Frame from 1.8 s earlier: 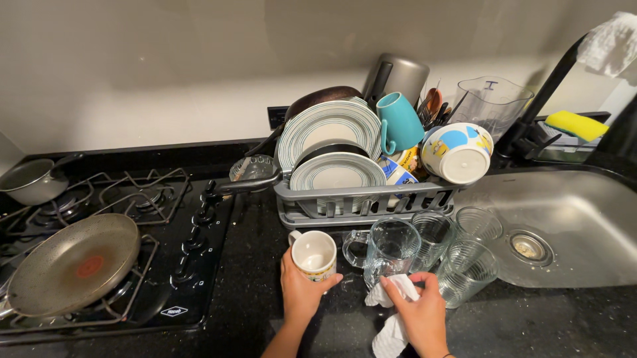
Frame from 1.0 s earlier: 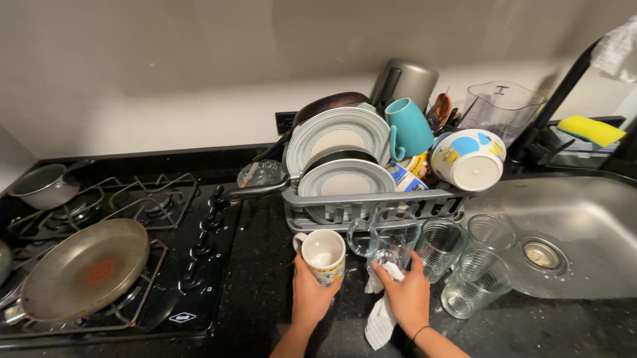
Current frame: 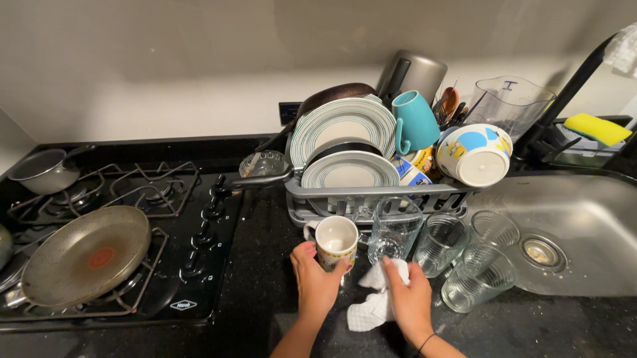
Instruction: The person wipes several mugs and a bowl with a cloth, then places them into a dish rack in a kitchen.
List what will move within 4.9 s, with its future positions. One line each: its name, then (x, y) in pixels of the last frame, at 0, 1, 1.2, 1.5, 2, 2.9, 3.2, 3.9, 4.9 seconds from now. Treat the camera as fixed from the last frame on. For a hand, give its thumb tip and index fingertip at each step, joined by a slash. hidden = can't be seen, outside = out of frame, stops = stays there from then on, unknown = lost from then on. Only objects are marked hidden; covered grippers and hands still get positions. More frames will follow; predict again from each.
white wiping cloth: (377, 297) (354, 185) (337, 180) (395, 204) (502, 182) (504, 176) (506, 175) (512, 174) (520, 164)
turquoise mug: (416, 120) (416, 120) (416, 120) (416, 120) (416, 120) (416, 120) (427, 122) (417, 126) (426, 102)
left hand: (345, 261)/(312, 246) (322, 199)/(329, 188) (319, 193)/(322, 192) (395, 193)/(392, 185) (460, 166)/(445, 163) (488, 132)/(438, 148) (437, 111)/(420, 90) (431, 107)/(400, 99) (442, 87)/(404, 73)
right hand: (386, 261)/(394, 281) (396, 194)/(396, 175) (427, 181)/(426, 169) (404, 193)/(407, 177) (522, 150)/(528, 145) (498, 144)/(497, 147) (499, 145)/(497, 149) (503, 141)/(500, 145) (514, 135)/(515, 144)

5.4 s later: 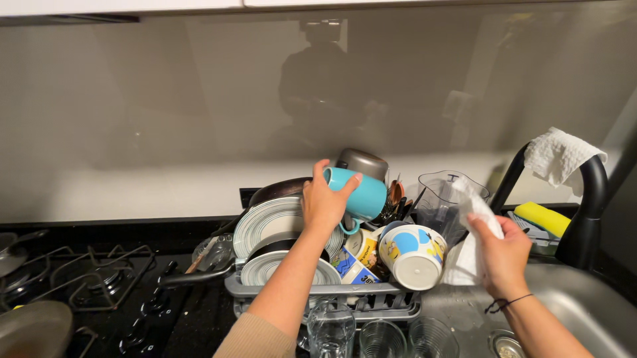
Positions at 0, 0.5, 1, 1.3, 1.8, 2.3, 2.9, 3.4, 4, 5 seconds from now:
white wiping cloth: (469, 239) (406, 213) (324, 276) (286, 302) (290, 283) (155, 324) (148, 356) outside outside outside
turquoise mug: (357, 195) (320, 212) (263, 287) (249, 333) outside outside outside outside outside outside
left hand: (359, 175)/(328, 161) (293, 197)/(284, 207) (221, 281)/(228, 299) (204, 341)/(235, 322) outside outside/(207, 341) outside/(207, 342) outside/(198, 356) outside outside
right hand: (472, 217)/(480, 221) (422, 197)/(413, 199) (330, 249)/(326, 254) (290, 295)/(280, 306) (292, 291)/(288, 319) outside/(174, 355) outside/(174, 353) outside outside outside/(218, 339)

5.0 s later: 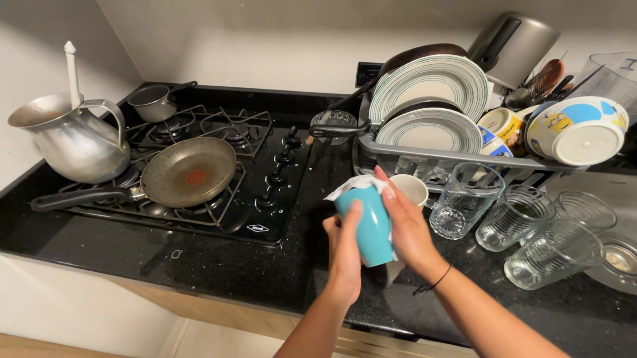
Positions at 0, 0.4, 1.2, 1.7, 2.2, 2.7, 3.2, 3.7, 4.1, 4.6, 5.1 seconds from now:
white wiping cloth: (360, 185) (363, 184) (350, 193) (375, 185) (377, 183) (357, 190) (344, 217) (330, 187) (332, 223) (345, 216) (362, 223)
turquoise mug: (366, 226) (365, 226) (362, 233) (369, 224) (359, 225) (354, 236) (359, 207) (353, 248) (343, 210) (333, 221) (350, 232)
left hand: (351, 205)/(351, 212) (341, 205)/(368, 203) (346, 209)/(355, 210) (350, 191)/(349, 205) (303, 206)/(325, 220) (323, 203)/(332, 227) (317, 202)/(333, 201) (318, 209)/(333, 224) (301, 207)/(314, 198) (316, 210)/(326, 231) (324, 207)/(335, 229)
right hand: (385, 191)/(378, 169) (385, 193)/(379, 175) (373, 213)/(365, 182) (400, 196)/(392, 169) (386, 234)/(391, 196) (362, 227)/(356, 190) (360, 263)/(344, 237) (352, 229)/(339, 195) (357, 260)/(339, 233) (343, 241)/(333, 205) (382, 197)/(366, 197)

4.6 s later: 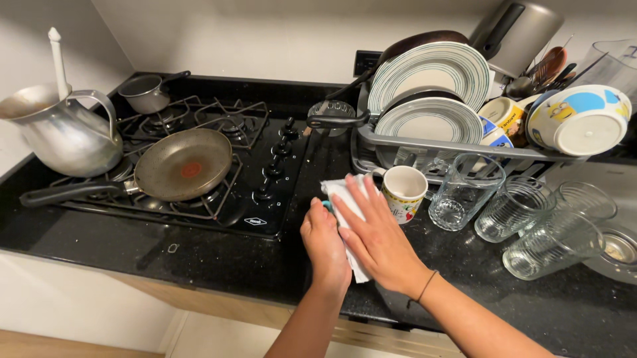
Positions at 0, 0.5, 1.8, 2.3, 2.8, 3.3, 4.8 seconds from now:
white wiping cloth: (344, 207) (362, 213) (361, 205) (366, 224) (364, 191) (365, 217) (359, 208)
turquoise mug: (332, 212) (350, 223) (339, 204) (346, 220) (341, 200) (349, 209) (349, 224)
left hand: (315, 201)/(325, 222) (323, 198)/(335, 220) (301, 199)/(321, 211) (316, 205)/(334, 224) (312, 195)/(331, 217) (318, 199)/(335, 218) (318, 192)/(330, 216)
right hand: (343, 232)/(333, 196) (382, 188)/(365, 188) (345, 221)/(368, 188) (369, 179)/(365, 166) (348, 219)/(371, 185) (381, 171)/(364, 186) (373, 175)/(370, 204)

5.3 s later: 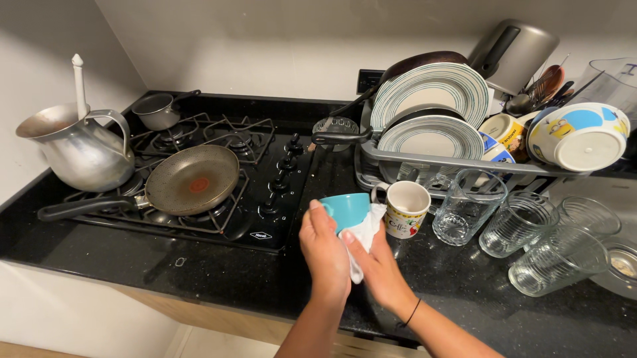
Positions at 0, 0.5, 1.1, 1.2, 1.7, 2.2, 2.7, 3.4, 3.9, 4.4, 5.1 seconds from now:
white wiping cloth: (361, 237) (397, 208) (363, 244) (365, 243) (363, 248) (369, 232) (398, 210) (366, 240) (394, 218) (382, 221) (380, 234)
turquoise mug: (346, 216) (364, 237) (351, 221) (354, 219) (346, 224) (356, 236) (363, 246) (345, 233) (361, 220) (359, 210) (352, 222)
left hand: (311, 206)/(334, 220) (324, 203)/(332, 229) (306, 211)/(320, 230) (311, 209)/(324, 232) (302, 211)/(314, 234) (324, 213)/(337, 238) (323, 207)/(322, 233) (298, 207)/(302, 232) (332, 212)/(330, 208) (361, 211)/(353, 206) (311, 212)/(356, 211)
right hand: (349, 235)/(354, 209) (380, 198)/(371, 216) (340, 249)/(349, 220) (346, 240)/(351, 219) (342, 256)/(345, 222) (352, 224)/(351, 226) (385, 195)/(363, 201) (352, 231)/(345, 234) (389, 213)/(377, 204) (384, 201)/(371, 223) (374, 229)/(361, 248)

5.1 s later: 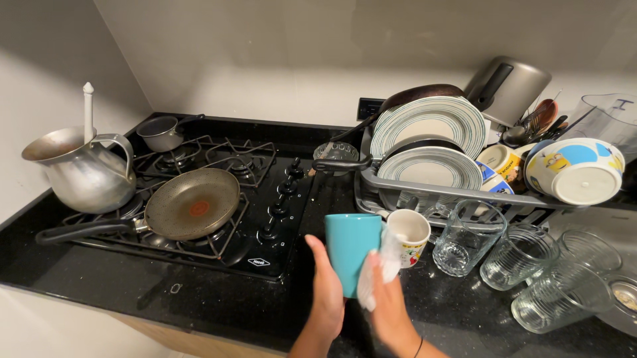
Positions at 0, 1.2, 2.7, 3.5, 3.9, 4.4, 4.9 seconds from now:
white wiping cloth: (380, 265) (383, 249) (352, 264) (361, 253) (365, 256) (369, 256) (371, 257)
turquoise mug: (352, 252) (353, 238) (335, 247) (337, 244) (332, 253) (336, 246) (343, 256)
left hand: (311, 240)/(356, 239) (329, 226)/(338, 229) (311, 235)/(347, 253) (315, 234)/(334, 263) (317, 235)/(326, 274) (287, 245)/(308, 263) (298, 248)/(314, 269)
right hand: (375, 260)/(361, 279) (362, 234)/(356, 224) (347, 266)/(344, 236) (362, 245)/(360, 242) (363, 243)/(352, 252) (366, 245)/(354, 243) (362, 237)/(375, 269)

